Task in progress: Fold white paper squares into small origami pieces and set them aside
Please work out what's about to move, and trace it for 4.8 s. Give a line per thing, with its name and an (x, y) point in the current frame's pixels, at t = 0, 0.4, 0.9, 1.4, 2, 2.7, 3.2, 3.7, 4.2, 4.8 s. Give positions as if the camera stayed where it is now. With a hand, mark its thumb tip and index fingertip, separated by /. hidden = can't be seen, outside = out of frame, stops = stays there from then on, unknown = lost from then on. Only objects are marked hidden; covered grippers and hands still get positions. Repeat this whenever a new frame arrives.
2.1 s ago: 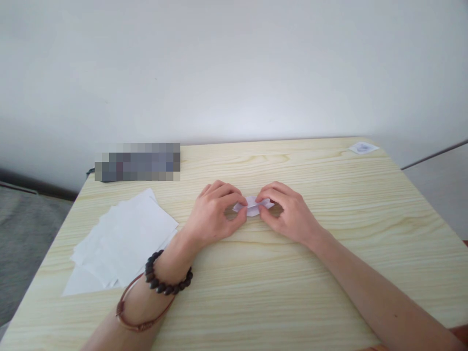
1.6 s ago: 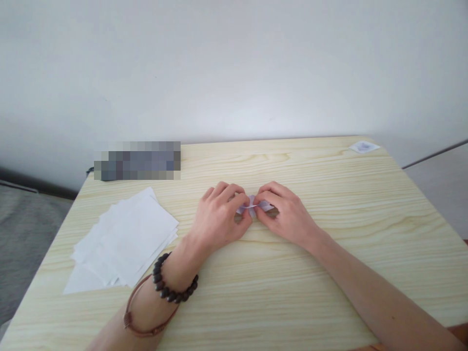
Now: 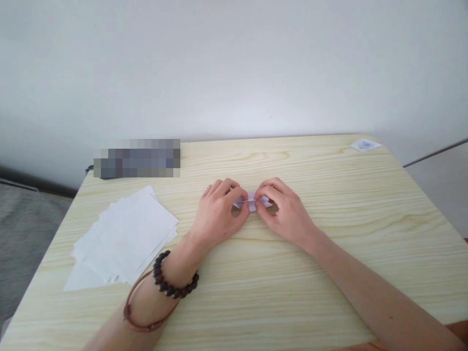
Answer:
left hand: (245, 201)/(247, 201) (242, 199)/(245, 200) (244, 201)/(246, 201) (246, 202)/(248, 202) (248, 206)/(248, 207) (245, 204)/(247, 205) (247, 206)/(247, 208) (240, 207)/(243, 197) (237, 199)/(239, 196) (238, 200)/(237, 205)
right hand: (259, 203)/(255, 203) (261, 210)/(254, 198) (260, 205)/(262, 202) (260, 206)/(256, 205) (256, 205)/(252, 206) (261, 208)/(259, 207) (259, 208)/(262, 210) (264, 203)/(263, 196) (268, 198)/(268, 198) (266, 200)/(263, 203)

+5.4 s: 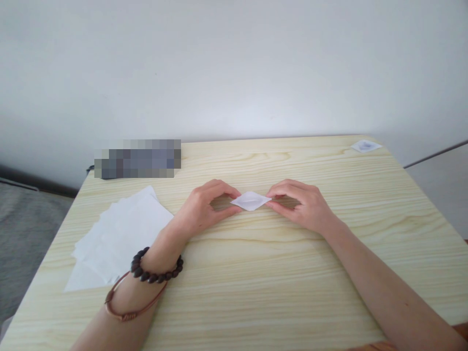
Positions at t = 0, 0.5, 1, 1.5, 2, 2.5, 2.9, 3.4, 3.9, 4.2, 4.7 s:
small white origami boat: (251, 201) (250, 199) (248, 197) (257, 183) (352, 165) (368, 159) (371, 161) stops
white paper square: (139, 227) (139, 227) (139, 227) (139, 227) (139, 227) (139, 227) (139, 227) (139, 227) (145, 234) (145, 231) (209, 211)
left hand: (241, 208)/(239, 199) (239, 201)/(238, 201) (239, 202)/(242, 195) (229, 186)/(234, 185) (240, 197)/(246, 192) (241, 195)/(245, 193) (241, 198)/(247, 194) (154, 231)/(150, 200) (156, 225)/(152, 205) (163, 227)/(166, 205) (209, 185)/(199, 187)
right hand: (270, 203)/(268, 200) (267, 198)/(266, 198) (267, 198)/(264, 196) (273, 183)/(268, 183) (370, 168)/(364, 167) (380, 163)/(386, 154) (292, 181)/(294, 173) (248, 188)/(244, 190) (247, 190)/(243, 191) (247, 191)/(243, 191) (252, 178)/(244, 188)

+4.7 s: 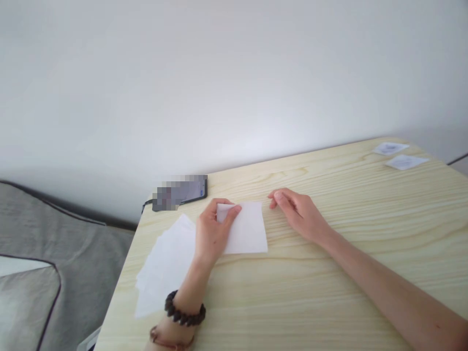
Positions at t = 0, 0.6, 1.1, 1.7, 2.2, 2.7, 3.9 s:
white paper square: (241, 229) (274, 198) (272, 208) (273, 201) (271, 205) stops
left hand: (238, 205)/(230, 208) (264, 200)/(260, 198) (240, 185)/(261, 197) (263, 200)/(260, 195) (267, 201)/(264, 199) stops
right hand: (276, 195)/(270, 205) (285, 189)/(284, 197) (281, 205)/(271, 203) (293, 204)/(271, 193) (280, 201)/(277, 197) stops

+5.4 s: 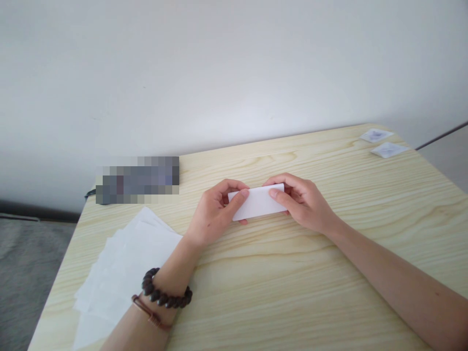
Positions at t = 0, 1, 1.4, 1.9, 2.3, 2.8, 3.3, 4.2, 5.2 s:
white paper square: (257, 202) (257, 202) (257, 206) (262, 216) (258, 213) (252, 205) (259, 211) (260, 216) (259, 219)
left hand: (252, 193)/(248, 192) (250, 193)/(247, 195) (252, 195)/(249, 199) (257, 206)/(259, 207) (251, 201)/(248, 205) (241, 195)/(239, 199) (254, 199)/(251, 200) (257, 200)/(256, 208) (261, 205)/(259, 214)
right hand: (270, 193)/(265, 191) (270, 191)/(265, 191) (268, 196)/(264, 195) (265, 206)/(265, 208) (269, 203)/(273, 205) (277, 189)/(281, 192) (265, 199)/(267, 207) stops

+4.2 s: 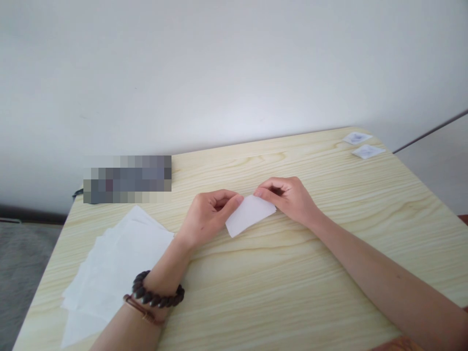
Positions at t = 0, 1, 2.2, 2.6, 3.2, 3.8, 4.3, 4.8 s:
white paper square: (249, 214) (248, 217) (246, 192) (244, 192) (241, 193) stops
left hand: (245, 199)/(245, 206) (249, 203)/(248, 212) (238, 188)/(235, 198) (234, 184)/(235, 198) unknown
right hand: (254, 193)/(255, 199) (253, 195)/(254, 202) (258, 184)/(266, 196) (255, 187)/(268, 199) (256, 187)/(259, 196) (257, 185)/(261, 204) (255, 189)/(263, 205) (253, 190)/(260, 201)

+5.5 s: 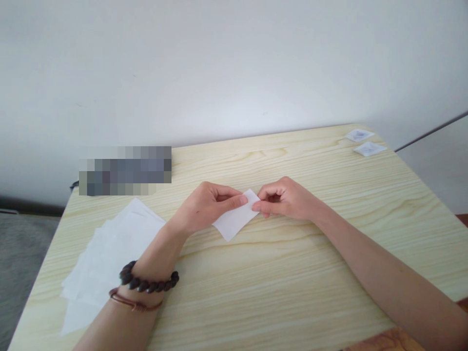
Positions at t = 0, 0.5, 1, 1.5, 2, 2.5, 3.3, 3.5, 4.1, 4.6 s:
white paper square: (236, 215) (236, 218) (237, 227) (238, 228) (237, 228) (248, 224) (253, 211) (249, 204) (242, 197) (236, 199)
left hand: (250, 199)/(251, 205) (251, 199)/(251, 203) (252, 208)/(250, 216) (254, 208)/(250, 220) (250, 207)/(248, 217) (241, 209)/(243, 219) (233, 195)/(233, 197) (247, 206)/(250, 199) (238, 202)/(245, 190) (240, 200)/(241, 189)
right hand: (252, 209)/(265, 216) (254, 212)/(266, 217) (255, 202)/(257, 207) (255, 205)/(255, 209) (256, 207)/(257, 211) (262, 201)/(264, 206) (268, 190)/(271, 196) (263, 188)/(265, 193) (261, 194)/(246, 190) (260, 198)/(242, 194)

